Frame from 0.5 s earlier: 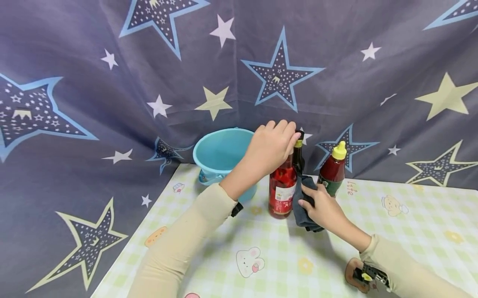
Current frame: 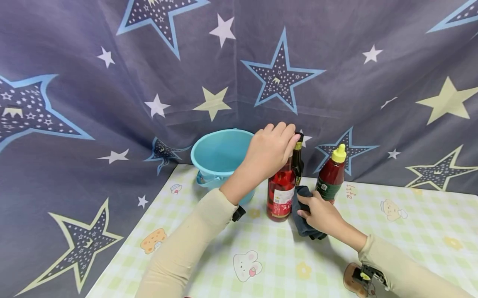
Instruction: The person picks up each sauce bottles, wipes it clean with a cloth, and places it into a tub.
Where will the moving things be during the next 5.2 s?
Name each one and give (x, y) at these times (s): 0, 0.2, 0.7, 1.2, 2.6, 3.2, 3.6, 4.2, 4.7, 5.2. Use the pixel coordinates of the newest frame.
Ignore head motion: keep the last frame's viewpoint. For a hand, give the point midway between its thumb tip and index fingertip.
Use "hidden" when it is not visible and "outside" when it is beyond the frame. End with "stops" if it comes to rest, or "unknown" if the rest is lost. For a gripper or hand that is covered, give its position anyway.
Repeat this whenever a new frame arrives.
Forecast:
dark gray folded cloth: (305, 213) (307, 213) (309, 215) (311, 210) (303, 155) (305, 159) (306, 159) (307, 171) (307, 176) (305, 188)
right hand: (290, 204) (290, 206) (291, 209) (296, 203) (289, 142) (286, 148) (284, 153) (286, 166) (288, 171) (286, 181)

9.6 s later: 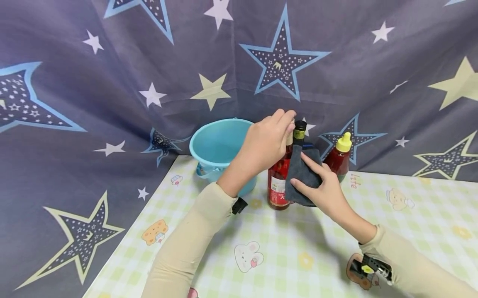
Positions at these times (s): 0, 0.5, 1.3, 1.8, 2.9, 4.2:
dark gray folded cloth: (302, 176) (302, 180) (304, 181) (303, 193) (305, 204) (304, 144)
right hand: (290, 166) (290, 169) (292, 170) (290, 180) (289, 198) (291, 130)

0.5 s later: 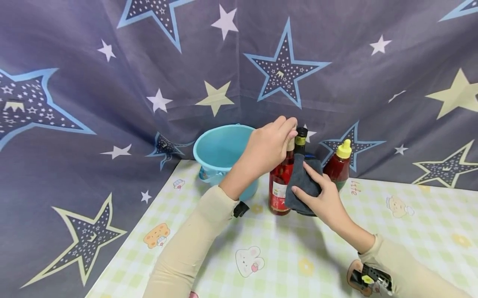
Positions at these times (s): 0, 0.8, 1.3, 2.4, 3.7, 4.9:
dark gray folded cloth: (303, 185) (305, 185) (304, 198) (306, 208) (306, 149) (307, 162)
right hand: (292, 174) (293, 174) (291, 185) (290, 203) (293, 136) (289, 155)

